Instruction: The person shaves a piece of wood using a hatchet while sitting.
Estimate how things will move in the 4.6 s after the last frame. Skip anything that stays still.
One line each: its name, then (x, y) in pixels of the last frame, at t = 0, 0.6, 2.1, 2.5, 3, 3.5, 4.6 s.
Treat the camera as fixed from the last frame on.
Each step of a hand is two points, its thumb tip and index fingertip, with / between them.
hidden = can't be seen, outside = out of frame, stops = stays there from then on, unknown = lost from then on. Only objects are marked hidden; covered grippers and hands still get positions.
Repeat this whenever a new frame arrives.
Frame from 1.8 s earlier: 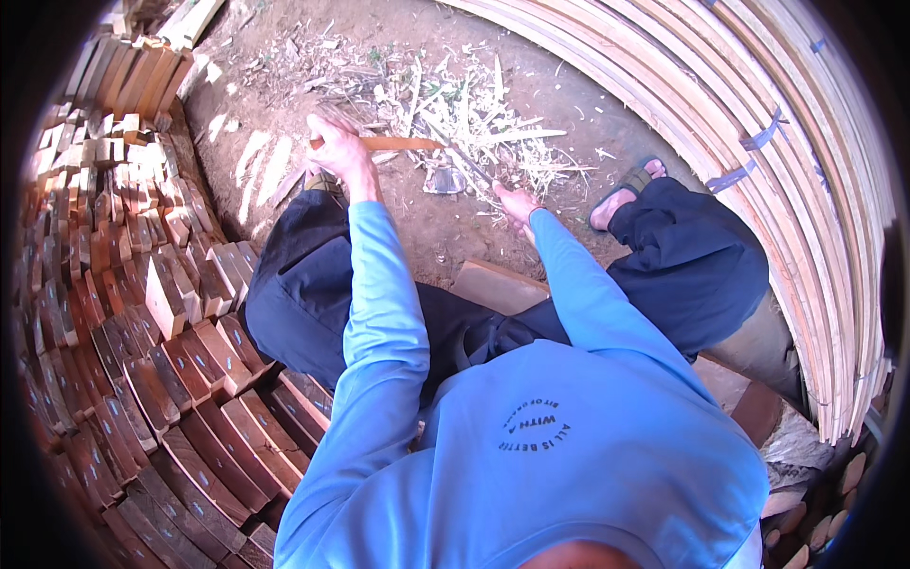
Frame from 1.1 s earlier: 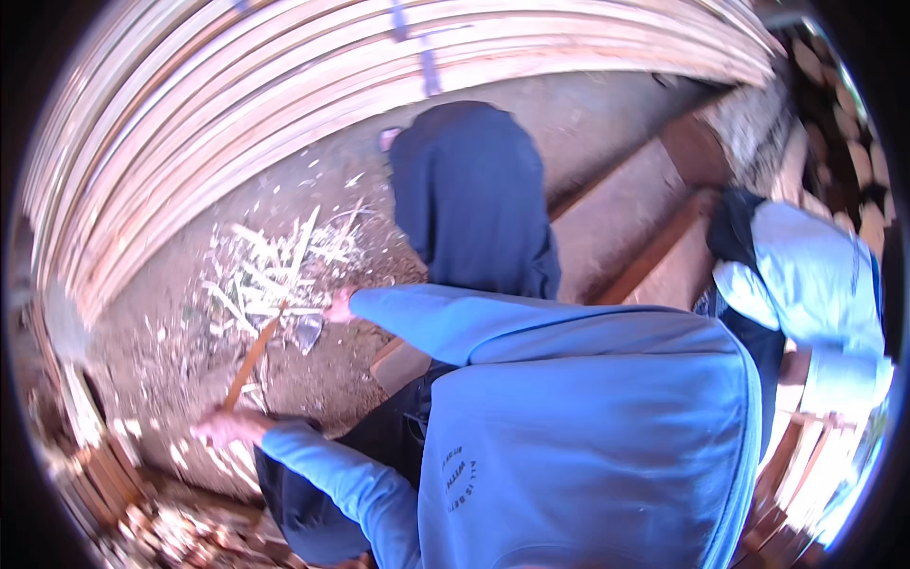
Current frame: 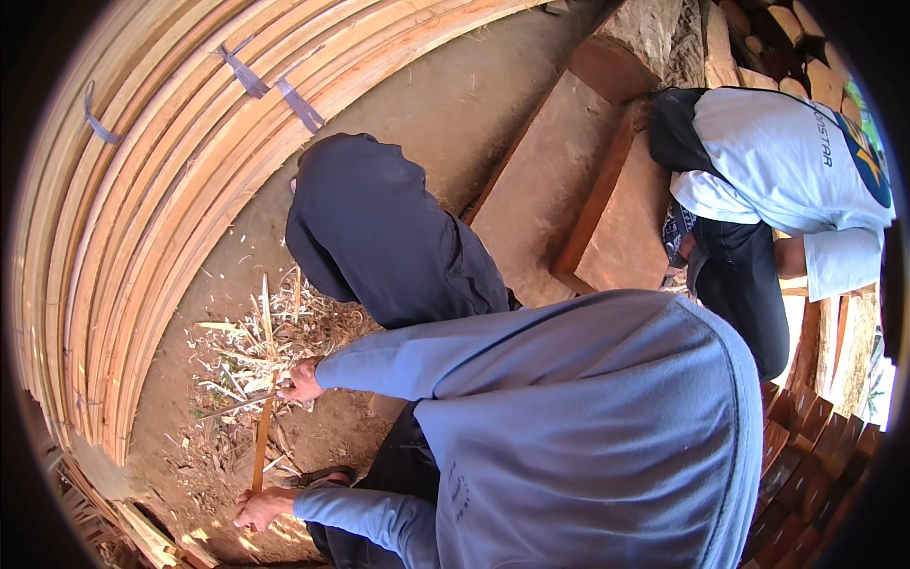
hatchet with orange-brown wooden handle: (263, 434) (255, 451) (259, 463) stops
long metal blade with wooden handle: (253, 401) (282, 381) (285, 384) (291, 382) (276, 373) (264, 370) (280, 380)
right hand: (290, 403)/(291, 382) (292, 371)/(324, 361) (301, 371)/(332, 362) (304, 367)/(328, 355) (296, 363)/(325, 352) (285, 360)/(314, 354) (294, 366)/(322, 357)

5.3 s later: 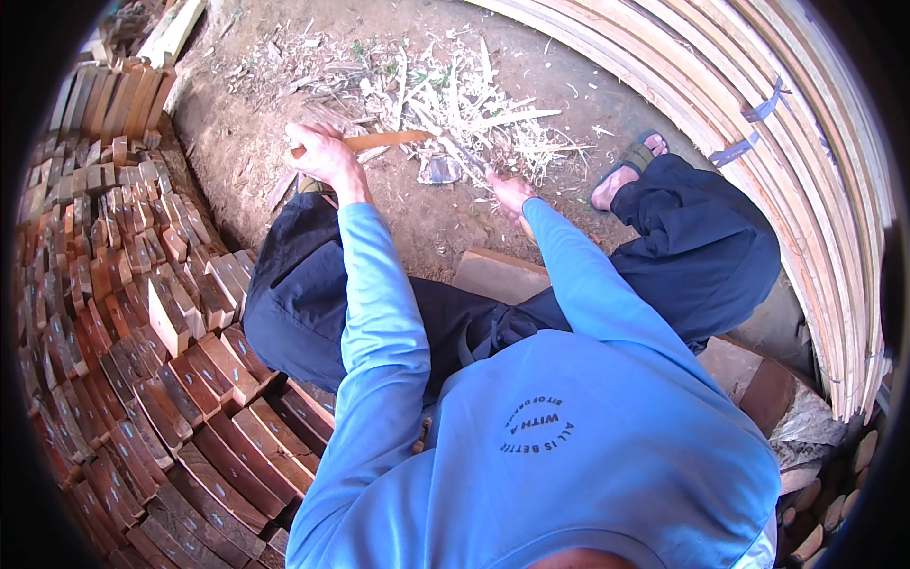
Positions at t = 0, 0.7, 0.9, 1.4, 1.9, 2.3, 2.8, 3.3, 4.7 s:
long metal blade with wooden handle: (468, 159) (466, 129) (467, 147) (458, 146) (456, 142) (457, 141) (453, 139) (457, 160) (467, 165)
right hand: (486, 166)/(502, 195) (487, 153)/(501, 184) (483, 157)/(501, 186) (480, 167)/(500, 197) (467, 158)/(485, 190) (476, 157)/(495, 188) (475, 163)/(487, 194) (476, 164)/(490, 196) (476, 186)/(496, 203)

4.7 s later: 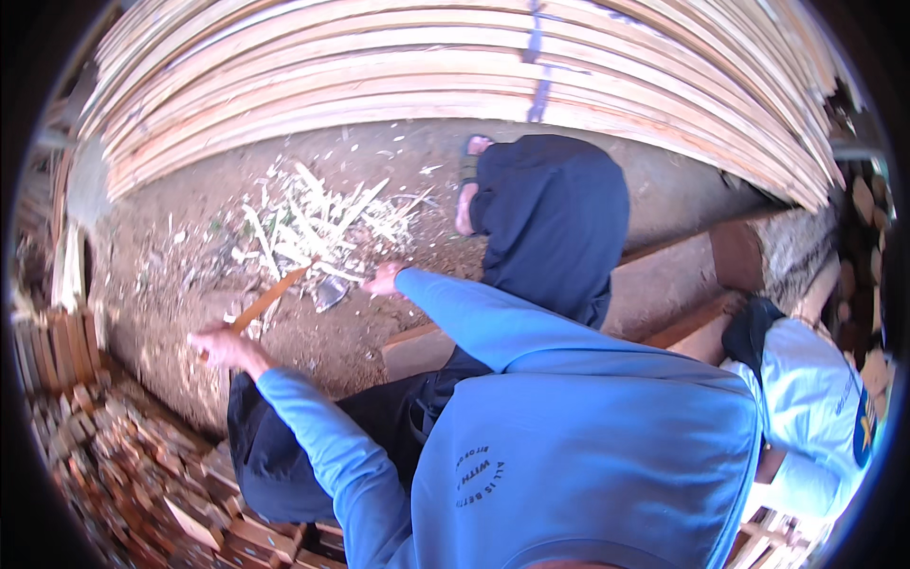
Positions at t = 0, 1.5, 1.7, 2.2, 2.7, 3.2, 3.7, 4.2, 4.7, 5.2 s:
long metal blade with wooden handle: (343, 276) (333, 275) (322, 263) (322, 263) (317, 257) (330, 274) (325, 277) (316, 273) (325, 274) (323, 278)
right hand: (359, 289)/(386, 290) (353, 272)/(382, 287) (344, 264)/(372, 279) (341, 261)/(369, 279) (344, 266)/(372, 284) (353, 278)/(382, 292) (340, 276)/(368, 285) (331, 284)/(353, 289) (345, 282)/(371, 283) (347, 284)/(375, 289)

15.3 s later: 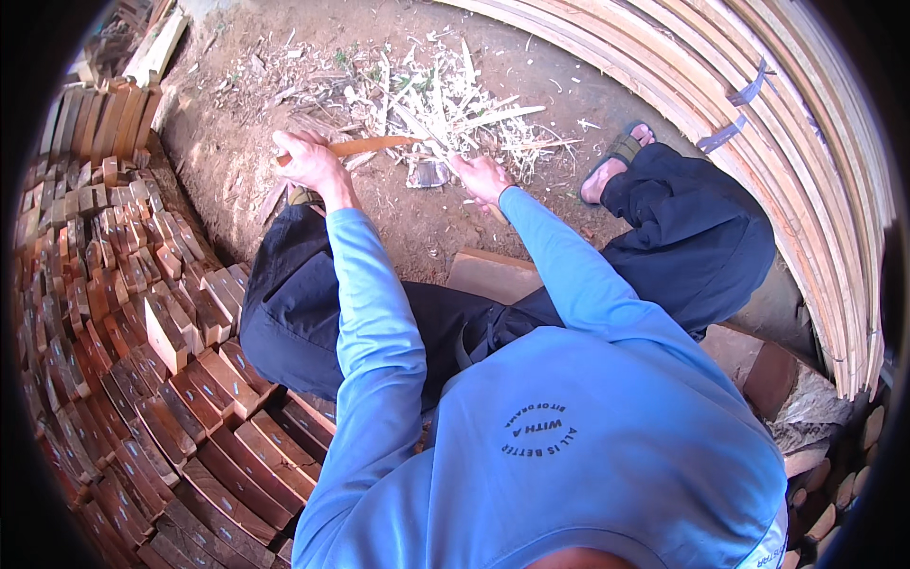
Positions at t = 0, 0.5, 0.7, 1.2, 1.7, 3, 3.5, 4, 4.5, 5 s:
long metal blade with wooden handle: (439, 151) (438, 156) (428, 153) (425, 145) (432, 159) (436, 165) (436, 159) (436, 160) (445, 160) (457, 164)
right hand: (452, 158)/(469, 187) (452, 170)/(473, 200) (440, 165)/(459, 196) (441, 161)/(455, 186) (442, 173)/(461, 198) (444, 181)/(464, 197) (447, 175)/(468, 204) (447, 175)/(469, 204) (463, 177)/(481, 198) (476, 177)/(498, 195)

